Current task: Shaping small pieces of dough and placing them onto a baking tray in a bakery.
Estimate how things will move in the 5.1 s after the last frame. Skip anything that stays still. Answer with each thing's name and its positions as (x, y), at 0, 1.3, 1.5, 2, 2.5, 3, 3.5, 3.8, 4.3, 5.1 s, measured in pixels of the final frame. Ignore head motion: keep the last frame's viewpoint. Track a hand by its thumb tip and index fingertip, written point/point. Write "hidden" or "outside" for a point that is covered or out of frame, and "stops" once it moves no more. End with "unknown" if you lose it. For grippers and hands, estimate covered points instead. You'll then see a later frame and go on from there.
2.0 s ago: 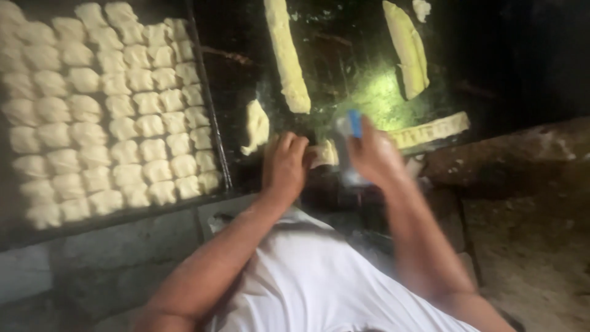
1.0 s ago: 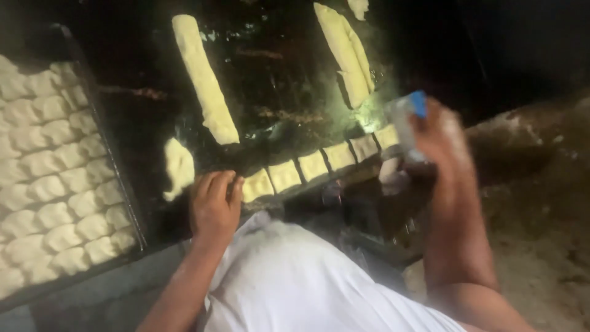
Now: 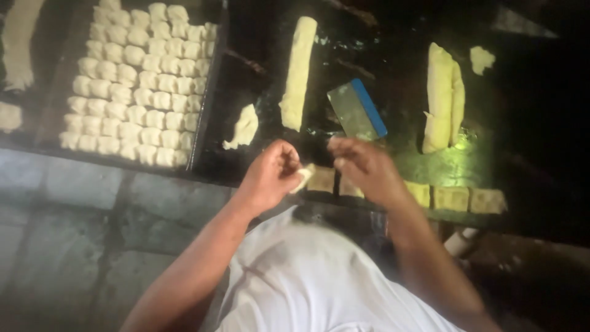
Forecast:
small dough piece: (302, 178) (239, 108) (258, 117) (275, 144) (274, 153) (294, 149) (278, 147) (280, 154) (299, 156) outside
left hand: (301, 175)/(295, 162) (223, 119)/(217, 97) (241, 126)/(239, 109) (267, 156)/(271, 144) (254, 140)/(270, 144) (276, 159)/(265, 156) (264, 151)/(278, 144) (269, 159)/(274, 153) (206, 128)/(202, 100) (106, 136)/(100, 120)
right hand: (338, 160)/(334, 143) (252, 159)/(246, 151) (257, 179)/(252, 174) (277, 137)/(281, 125) (275, 173)/(275, 156) (296, 148)/(296, 142) (278, 174)/(278, 155) (275, 146)/(266, 135) (296, 142)/(295, 138) outside

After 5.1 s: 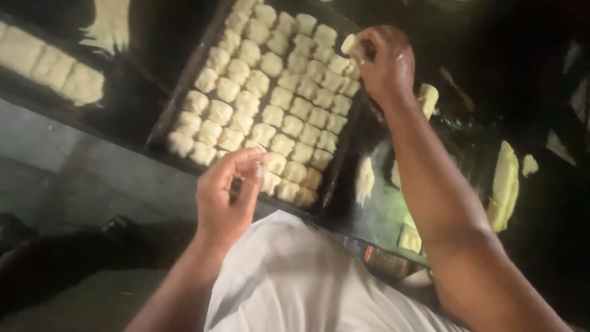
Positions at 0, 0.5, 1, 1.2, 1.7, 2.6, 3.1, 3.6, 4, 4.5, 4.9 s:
small dough piece: (410, 239) (410, 239) (410, 239) (410, 239) (343, 184) (369, 196) (372, 208) (387, 216) (369, 202) (353, 196) (352, 196)
left hand: (257, 168)/(257, 151) (262, 165)/(263, 152) (300, 178)/(301, 167) (338, 198)/(339, 187) (332, 187)/(332, 186) (371, 212)/(373, 193) (368, 200)/(378, 202) (378, 225)/(369, 221) (365, 214)/(374, 199) (351, 199)/(354, 192) (349, 194)/(354, 186)
right hand: (352, 55)/(357, 45) (355, 50)/(353, 48) (433, 168)/(432, 164) (407, 234)/(414, 227) (359, 206)/(360, 194) (378, 189)/(385, 177) (366, 220)/(376, 206) (388, 210)/(384, 199) (374, 223)/(380, 210) (369, 217)/(368, 208) (372, 226)/(376, 194)

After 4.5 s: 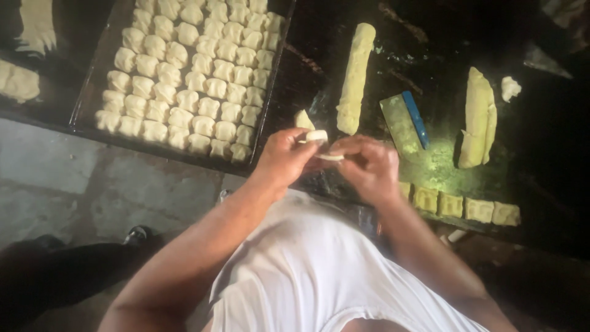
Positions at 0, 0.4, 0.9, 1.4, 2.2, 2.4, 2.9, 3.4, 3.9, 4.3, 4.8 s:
small dough piece: (319, 141) (317, 142) (318, 141) (307, 162) (286, 10) (291, 6) (291, 5) hidden hidden hidden hidden
small dough piece: (404, 191) (404, 191) (404, 191) (404, 191) (404, 191) (404, 191) (404, 191) (404, 191) (295, 158) (274, 103) (289, 113)
left hand: (318, 145)/(323, 139) (315, 141)/(321, 134) (314, 151)/(323, 143) (289, 145)/(281, 115) (201, 139)/(200, 120) (198, 138)/(195, 119) (212, 139)/(209, 120) (274, 147)/(276, 133) (299, 164)/(305, 156) (272, 113)/(266, 85) (287, 117)/(287, 114)
right hand: (340, 161)/(337, 152) (343, 168)/(345, 137) (333, 167)/(333, 159) (317, 158)/(313, 150) (302, 18)/(303, 11) (305, 5)/(306, 2) outside (408, 176)/(409, 167) (324, 158)/(323, 150) (286, 152)/(285, 141) (302, 180)/(291, 172)

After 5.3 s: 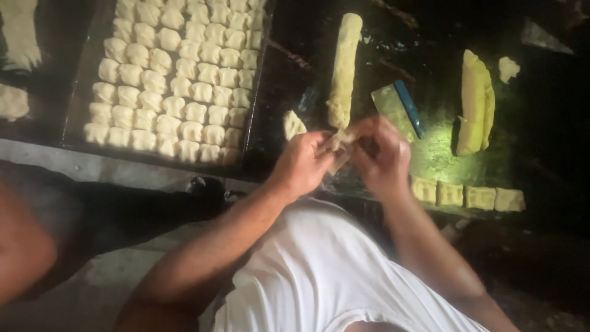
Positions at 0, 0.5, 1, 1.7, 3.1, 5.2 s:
small dough piece: (340, 145) (330, 151) (315, 156) (300, 150) (239, 69) hidden
left hand: (344, 154)/(345, 147) (328, 148)/(331, 140) (308, 164)/(294, 168) (290, 161)/(298, 146) (204, 175)/(194, 161) outside
right hand: (348, 144)/(350, 132) (343, 160)/(343, 154) (365, 162)/(369, 159) (302, 165)/(303, 154) (206, 82)/(199, 70) outside

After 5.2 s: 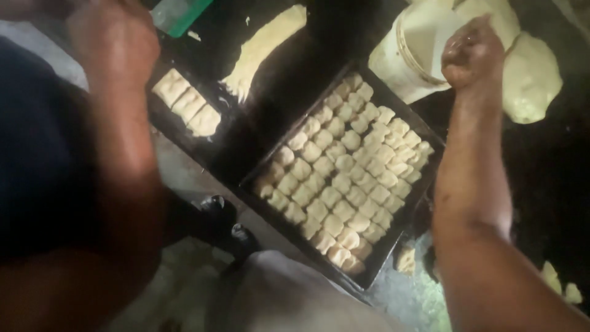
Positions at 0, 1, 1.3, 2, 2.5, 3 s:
left hand: (126, 12)/(127, 22) (268, 92)/(259, 74) (242, 270)/(228, 248) (217, 304)/(208, 306) (207, 310)/(204, 315) (207, 308)/(201, 316)
right hand: (459, 32)/(455, 44) (346, 133)/(368, 100) (282, 176)/(284, 133) (382, 142)/(389, 129) (353, 192)/(343, 193) (319, 218)/(315, 228)

